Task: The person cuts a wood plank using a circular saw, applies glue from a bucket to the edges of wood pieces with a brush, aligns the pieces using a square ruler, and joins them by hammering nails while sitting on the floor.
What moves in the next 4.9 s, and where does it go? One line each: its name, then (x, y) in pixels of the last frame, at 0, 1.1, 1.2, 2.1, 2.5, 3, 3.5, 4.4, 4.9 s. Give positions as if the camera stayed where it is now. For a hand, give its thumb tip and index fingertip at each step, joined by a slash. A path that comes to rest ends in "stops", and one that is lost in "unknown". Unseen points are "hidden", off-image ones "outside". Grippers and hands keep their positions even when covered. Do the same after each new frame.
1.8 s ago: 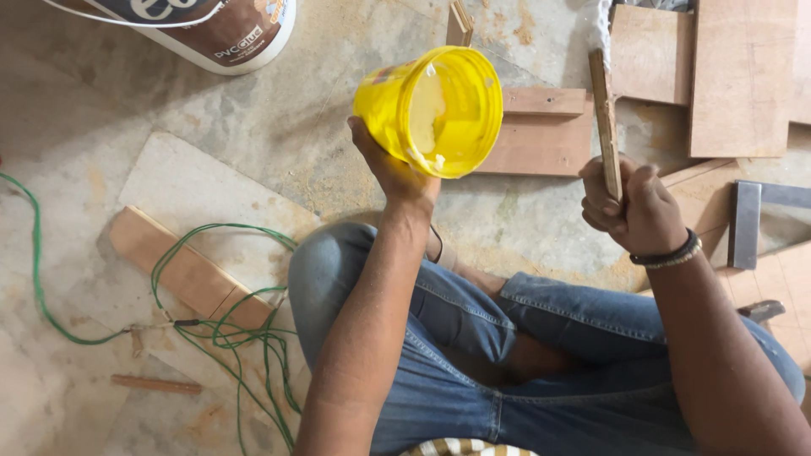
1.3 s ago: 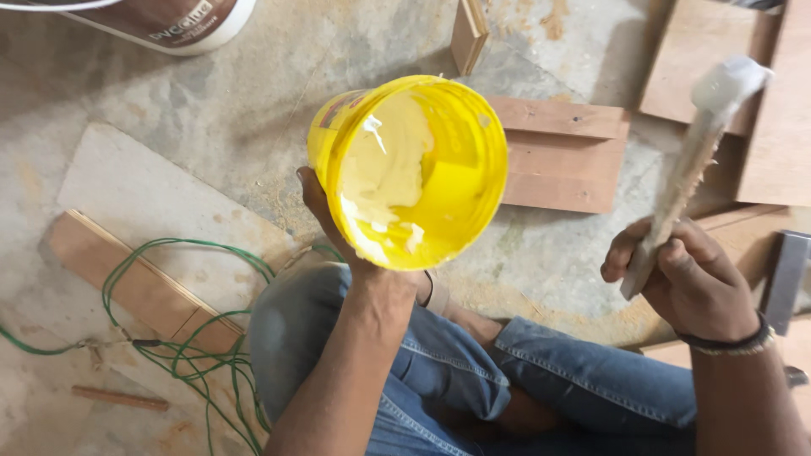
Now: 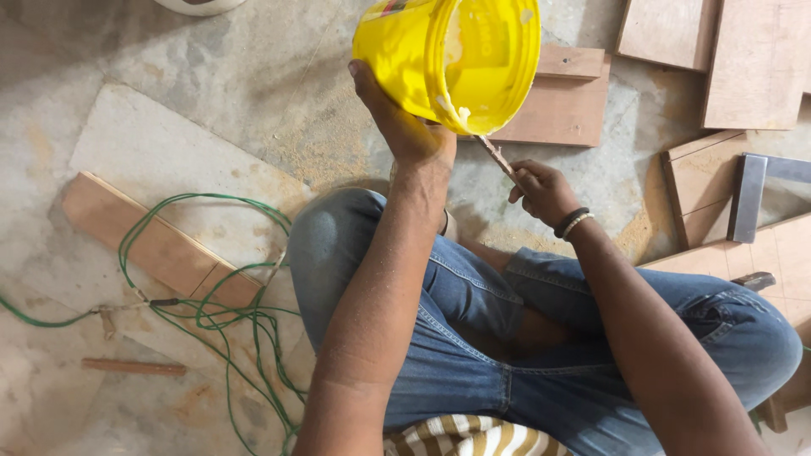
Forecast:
yellow glue tub: (450, 57) (448, 50) (449, 48) (463, 42) (474, 42) (459, 46) (494, 62) (526, 101) (484, 77)
wooden glue stick: (494, 153) (589, 153) (591, 157) (605, 86) (580, 59) (540, 59) (619, 62) (561, 154) (577, 108)
left hand: (347, 73)/(390, 24) (351, 78)/(390, 27) (352, 73)/(395, 21) (363, 56)/(408, 1) (374, 39)/outside (363, 56)/(414, 3) (405, 56)/(457, 2) (481, 45)/(519, 37) (409, 56)/(459, 13)
right hand: (521, 170)/(509, 170) (606, 174)/(595, 171) (611, 182)/(604, 177) (611, 130)/(617, 108) (612, 89)/(605, 77) (574, 77)/(563, 65) (671, 92)/(661, 77) (582, 171)/(561, 161) (622, 152)/(597, 140)

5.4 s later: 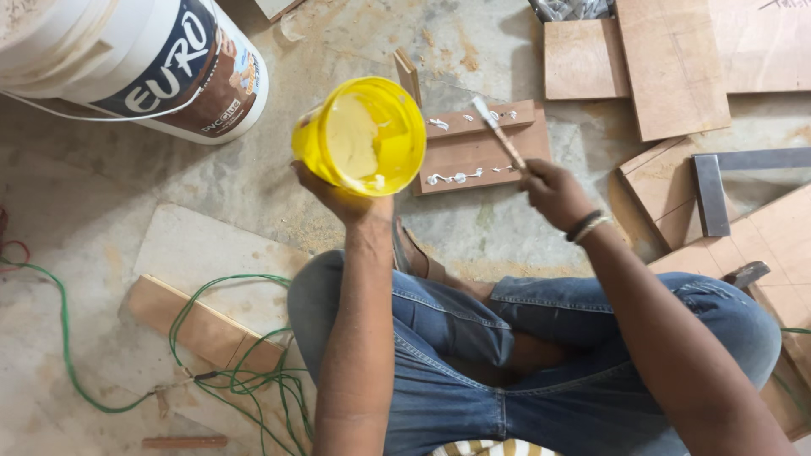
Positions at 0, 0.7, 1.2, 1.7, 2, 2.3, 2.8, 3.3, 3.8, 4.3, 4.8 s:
yellow glue tub: (361, 137) (338, 116) (373, 127) (476, 145) (540, 201) (539, 214) (493, 206) (348, 162) (377, 166) stops
wooden glue stick: (502, 137) (481, 133) (535, 140) (577, 151) (599, 244) (683, 263) (544, 209) (466, 178) (386, 147) stops
rectangular plywood panel: (672, 60) (672, 60) (672, 60) (672, 60) (672, 60) (672, 60) (672, 60) (672, 60) (721, 77) (736, 58) outside
left hand: (294, 170)/(320, 121) (312, 159)/(341, 120) (318, 157)/(343, 117) (369, 144)/(406, 113) (450, 147)/(483, 137) (452, 157)/(496, 149) (411, 159)/(439, 158) (363, 144)/(363, 134) (447, 148)/(440, 141) (479, 153)/(473, 150) (460, 127)/(480, 123)
right hand: (522, 177)/(517, 180) (516, 171)/(512, 152) (552, 173)/(550, 161) (593, 185)/(580, 175) (595, 247)/(577, 205) (699, 239)/(604, 172) (492, 209)/(488, 196) (379, 169)/(385, 152) (677, 147)/(667, 159) (711, 112)/(701, 123) outside

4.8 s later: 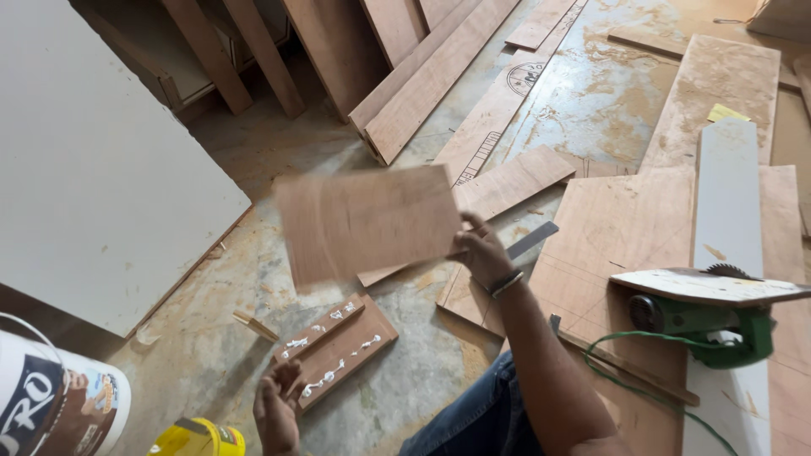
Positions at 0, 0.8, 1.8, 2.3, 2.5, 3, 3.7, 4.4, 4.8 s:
rectangular plywood panel: (370, 224) (356, 374) (343, 393) (355, 369) (356, 362) (314, 376) (312, 375) (313, 378) (305, 378)
left hand: (262, 381)/(285, 362) (269, 400)/(300, 384) (265, 403)/(280, 401) (330, 414)/(298, 408) (347, 422)/(286, 396) (320, 440)/(251, 429) (309, 445)/(239, 437) (306, 447)/(236, 438) outside/(242, 448)
right hand: (459, 237)/(454, 220) (409, 319)/(408, 318) (395, 341)/(369, 354) (398, 326)/(402, 314) (407, 311)/(411, 297) (373, 345)/(363, 323) (376, 362)/(364, 335) (373, 360)/(366, 337) (369, 358)/(377, 361)

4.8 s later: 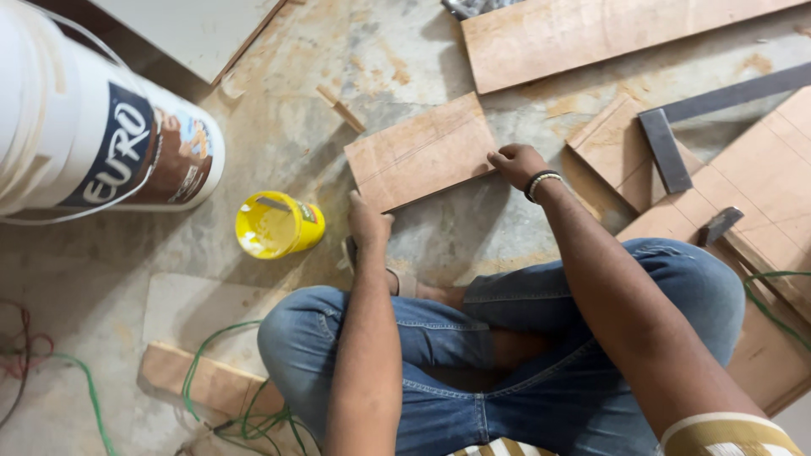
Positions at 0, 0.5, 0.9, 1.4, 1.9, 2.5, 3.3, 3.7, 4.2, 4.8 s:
rectangular plywood panel: (422, 153) (432, 151) (439, 160) (443, 161) stops
metal try square: (664, 117) (664, 117) (664, 117) (664, 117) (664, 117) (664, 117) (664, 117) (664, 117) (664, 117) (721, 152)
left hand: (391, 216)/(356, 193) (394, 208)/(376, 192) (412, 212)/(390, 196) (415, 213)/(392, 197) (414, 215)/(389, 196) (413, 214)/(387, 195) (413, 213)/(389, 197) (414, 213)/(388, 196) (423, 211)/(375, 187) (419, 193)/(382, 176)
right hand: (490, 155)/(497, 161) (510, 178)/(512, 152) (516, 176)/(526, 164) (520, 176)/(526, 165) (520, 178)/(525, 166) (519, 179)/(526, 164) (519, 179)/(526, 164) (518, 182)/(527, 166) (623, 157)/(651, 134) (660, 191)/(713, 174)

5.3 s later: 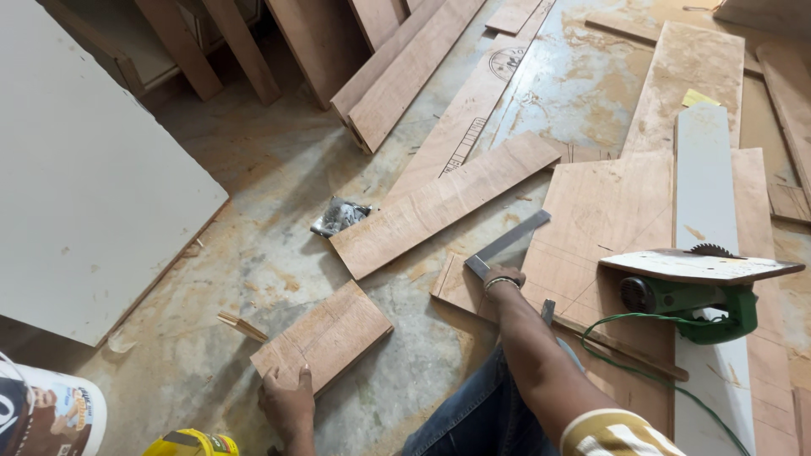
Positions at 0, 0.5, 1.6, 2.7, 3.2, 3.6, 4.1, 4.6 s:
rectangular plywood panel: (322, 339) (320, 337) (312, 364) (306, 389) (298, 379) (302, 382) (308, 370) (291, 400)
metal try square: (483, 257) (487, 187) (354, 355) (378, 316) (362, 318) (360, 320) (368, 309) (354, 332)
left hand: (305, 369)/(273, 368) (304, 362)/(279, 362) (363, 368)/(371, 368) (284, 394)/(259, 403) (261, 415)/(246, 423) (265, 415)/(243, 428) (270, 405)/(246, 418) (353, 339)/(328, 338)
right hand: (487, 280)/(492, 276) (471, 240)/(481, 235) (373, 403)/(376, 388) (395, 316)/(398, 319) (375, 322)/(377, 326) (377, 323)/(375, 326) (379, 315)/(378, 319) (371, 339)/(370, 337)

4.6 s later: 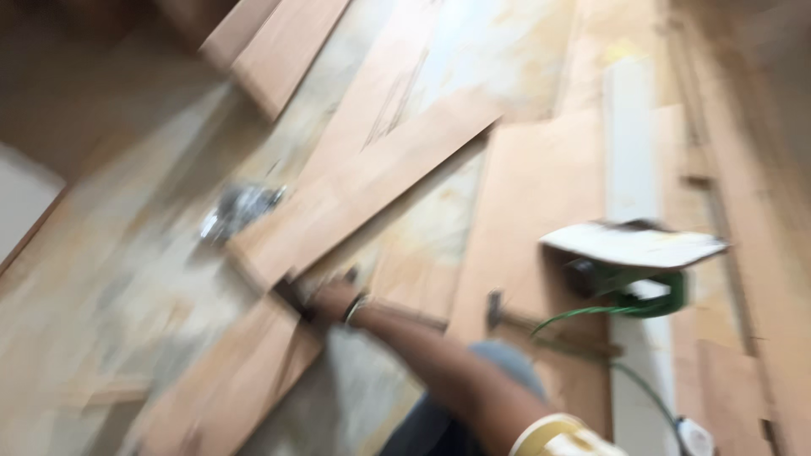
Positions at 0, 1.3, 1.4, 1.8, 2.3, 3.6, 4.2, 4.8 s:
rectangular plywood panel: (234, 386) (247, 373) (246, 372) (244, 370) (244, 372) (241, 379) (236, 405) (230, 413)
metal try square: (297, 300) (309, 303) (309, 302) (306, 298) (305, 300) (308, 299) (297, 321) (294, 327)
left hand: (296, 311)/(267, 313) (293, 406)/(246, 378) (292, 405)/(246, 377) (294, 401)/(242, 373) (292, 402)/(240, 374) (312, 377)/(259, 345) (304, 404)/(246, 370) (303, 406)/(244, 376)
right hand: (317, 305)/(315, 303) (332, 305)/(330, 306) (331, 306)/(330, 306) (328, 304)/(328, 304) (327, 304)/(326, 303) (330, 305)/(331, 305) (319, 326)/(318, 326) (317, 332)/(315, 331)

